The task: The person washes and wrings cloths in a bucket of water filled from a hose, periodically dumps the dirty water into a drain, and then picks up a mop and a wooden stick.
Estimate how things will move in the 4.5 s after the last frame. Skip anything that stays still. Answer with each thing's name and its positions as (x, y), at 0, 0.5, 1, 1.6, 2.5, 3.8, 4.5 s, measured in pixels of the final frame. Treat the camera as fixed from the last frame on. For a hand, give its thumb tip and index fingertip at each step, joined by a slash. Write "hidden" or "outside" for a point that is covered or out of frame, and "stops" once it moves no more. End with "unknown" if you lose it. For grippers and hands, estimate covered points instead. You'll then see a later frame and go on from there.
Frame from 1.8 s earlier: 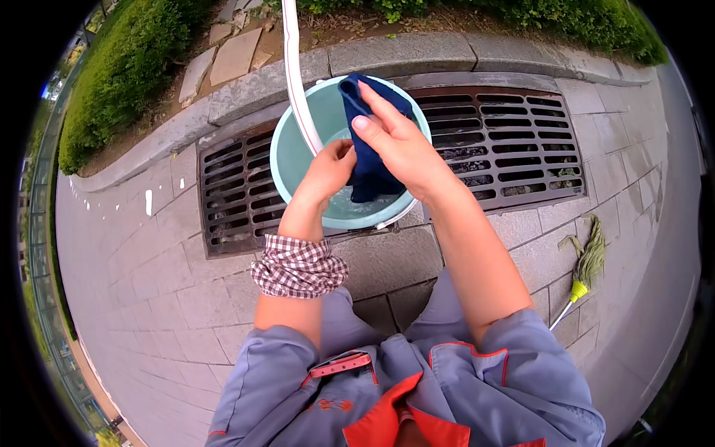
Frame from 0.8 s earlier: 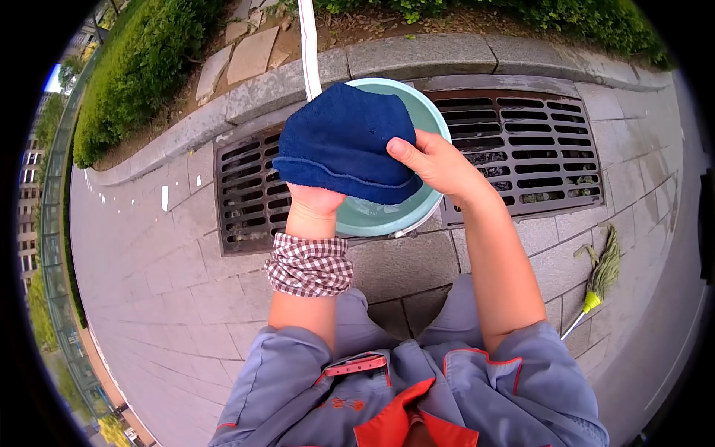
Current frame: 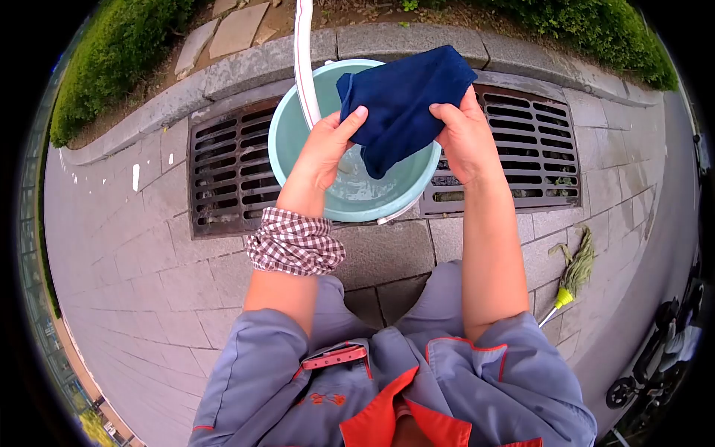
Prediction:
dark blue cloth: (402, 106) (380, 135) (362, 114) (382, 167) (350, 128) (373, 137) (372, 134)
left hand: (359, 105)/(366, 109) (317, 110)/(326, 121) (253, 99)/(265, 97) (284, 109)/(295, 107) (322, 104)/(352, 103) (334, 138)/(357, 149) (357, 119)/(376, 123)
right hand: (434, 104)/(435, 70) (375, 150)/(390, 118) (377, 131)/(378, 105) (387, 167)/(392, 167) (339, 151)/(360, 118) (377, 129)/(371, 119) (351, 134)/(373, 125)

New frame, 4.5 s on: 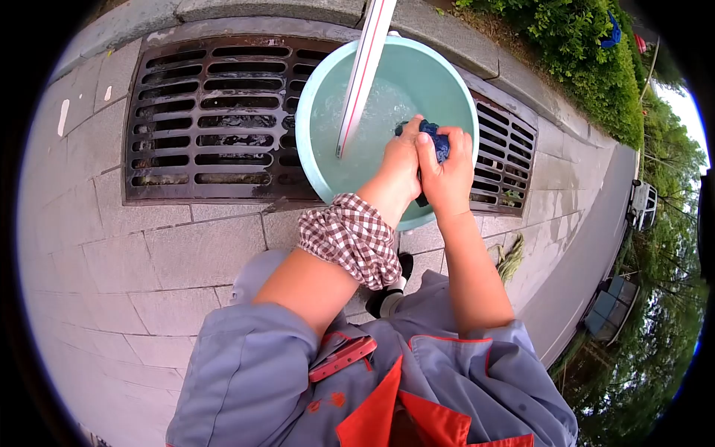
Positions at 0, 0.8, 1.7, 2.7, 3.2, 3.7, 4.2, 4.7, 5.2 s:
dark blue cloth: (431, 141) (375, 122) (424, 133) (431, 154) (434, 165) (399, 125) (400, 104) (401, 142) (462, 161)
left hand: (414, 114)/(429, 125) (394, 111)/(383, 103) (416, 109)/(421, 114) (407, 117)/(397, 104) (370, 101)/(397, 115) (408, 108)/(416, 135) (415, 125)/(394, 115) (386, 125)/(394, 129) (364, 106)/(393, 108)
right hand: (419, 137)/(440, 134) (386, 160)/(385, 152) (409, 141)/(447, 130) (376, 158)/(379, 137) (495, 208)/(480, 174) (405, 136)/(417, 129) (420, 94)/(419, 91) (410, 128)/(394, 120) (525, 189)/(528, 161)

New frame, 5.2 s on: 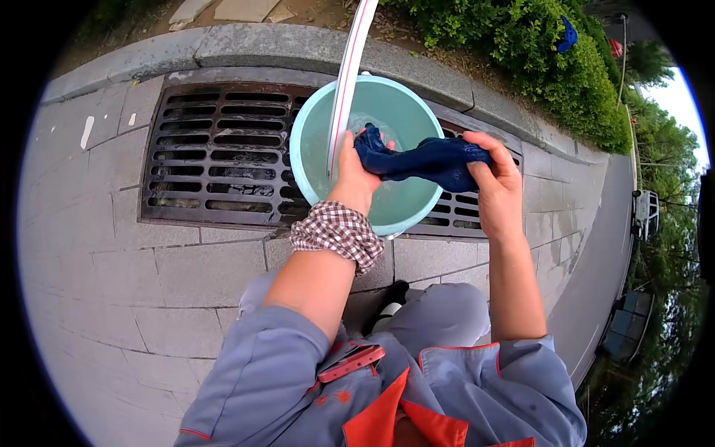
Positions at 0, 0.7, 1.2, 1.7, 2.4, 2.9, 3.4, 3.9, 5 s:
dark blue cloth: (422, 161) (380, 187) (351, 159) (412, 158) (372, 183) (419, 153) (413, 151) (399, 165) (400, 159)
left hand: (345, 132)/(368, 132) (380, 145)/(386, 150) (359, 120)/(358, 116) (387, 113)/(400, 119) (352, 142)/(351, 144) (337, 130)/(371, 125) (381, 132)/(399, 139) (396, 145)/(385, 144) (376, 137)/(409, 145)
right hand: (471, 163)/(464, 138) (387, 148)/(389, 152) (371, 191)/(362, 180) (428, 123)/(422, 117) (374, 174)/(368, 173) (474, 156)/(461, 133) (396, 144)/(409, 144) (400, 127)/(393, 139) (381, 163)/(399, 149)

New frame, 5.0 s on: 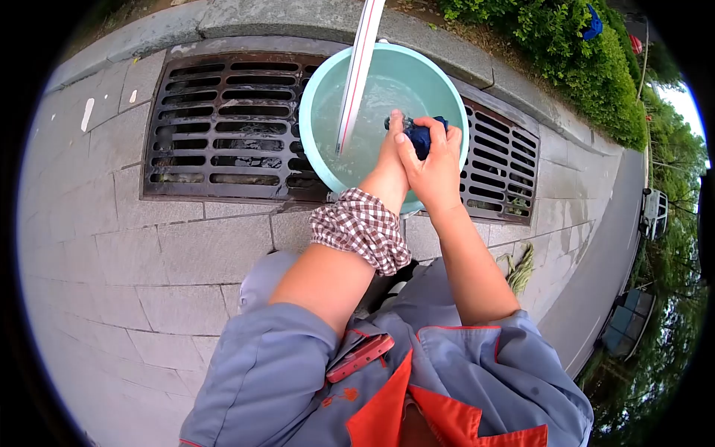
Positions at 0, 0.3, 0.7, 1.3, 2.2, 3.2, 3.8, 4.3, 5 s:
dark blue cloth: (420, 135) (402, 121) (399, 127) (444, 136) (420, 147) (420, 143) (403, 148) (401, 148) (426, 86)
left hand: (395, 110)/(429, 121) (411, 118)/(419, 124) (401, 109)/(387, 100) (369, 113)/(378, 125) (415, 124)/(425, 130) (370, 100)/(390, 110) (401, 114)/(395, 116) (381, 121)/(384, 122) (391, 93)/(421, 122)
right hand: (400, 138)/(420, 125) (415, 118)/(423, 123) (410, 108)/(419, 111) (486, 145)/(480, 115) (429, 120)/(430, 126) (460, 137)/(443, 125) (412, 113)/(409, 127) (412, 143)/(401, 132) (461, 34)/(474, 28)

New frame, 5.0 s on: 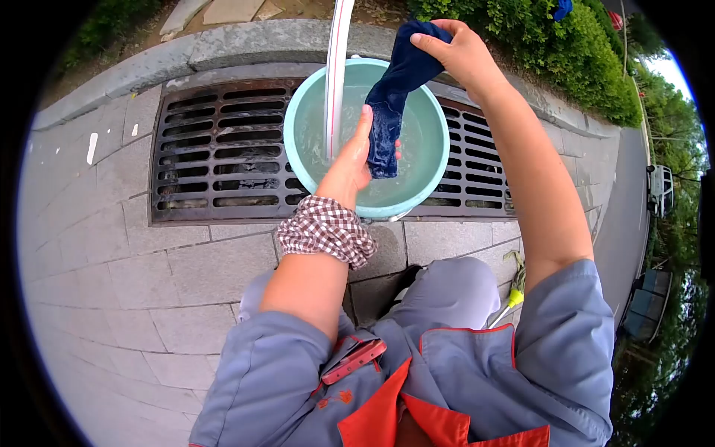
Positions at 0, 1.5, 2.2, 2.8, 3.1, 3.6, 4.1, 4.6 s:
dark blue cloth: (393, 92) (381, 136) (385, 152) (257, 114) (266, 116) (404, 83) (385, 118) (334, 142)
light teal plastic bucket: (366, 139) (366, 139) (366, 139) (366, 136) (365, 136) (453, 136) (453, 138) (457, 141)
white hose with red stripe: (336, 65) (336, 65) (336, 65) (333, 60) (313, 37) (458, 51) (485, 53) (465, 51)
left hand: (362, 103)/(397, 128) (408, 157)/(390, 148) (409, 167)/(399, 168) (277, 121)/(272, 122) (282, 123)/(280, 124) (424, 94)/(403, 81) (392, 122)/(386, 122) (344, 138)/(336, 138)
right hand: (413, 36)/(430, 29) (366, 115)/(371, 105) (369, 102)/(373, 123) (292, 136)/(321, 117) (304, 179)/(321, 131) (448, 140)/(466, 134) (488, 121)/(492, 128) (460, 124)/(469, 128)

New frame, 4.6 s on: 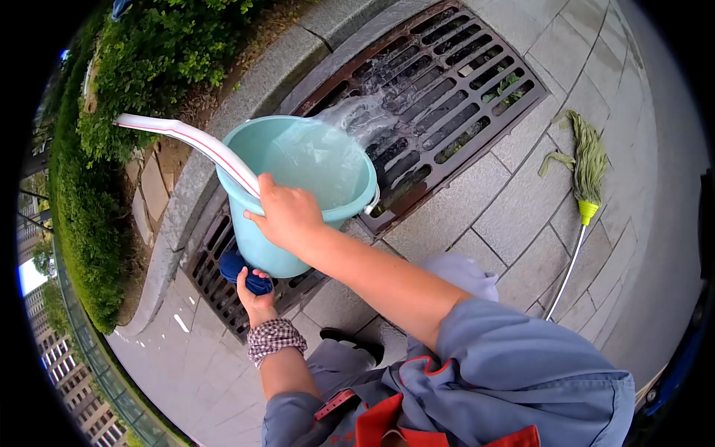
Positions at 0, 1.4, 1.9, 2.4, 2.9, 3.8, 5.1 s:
dark blue cloth: (244, 274) (116, 327) (181, 311) (194, 309) (178, 317) (216, 346) (313, 173)
light teal plastic bucket: (295, 192) (178, 263) (218, 219) (230, 242) stops
white hose with red stripe: (195, 136) (176, 157) (163, 183) (178, 246) (165, 217) stops
left hand: (245, 266)/(245, 266) (124, 322)/(123, 315) (185, 307)/(185, 298) (198, 307)/(201, 303) (173, 319)/(177, 305) (225, 356)/(238, 348) (336, 182)/(327, 170)
right hand: (252, 214)/(269, 193) (207, 226)/(217, 219) (197, 270)/(200, 241) (221, 310)/(212, 285) (196, 321)/(186, 289) (187, 339)/(169, 292) (299, 140)/(314, 129)

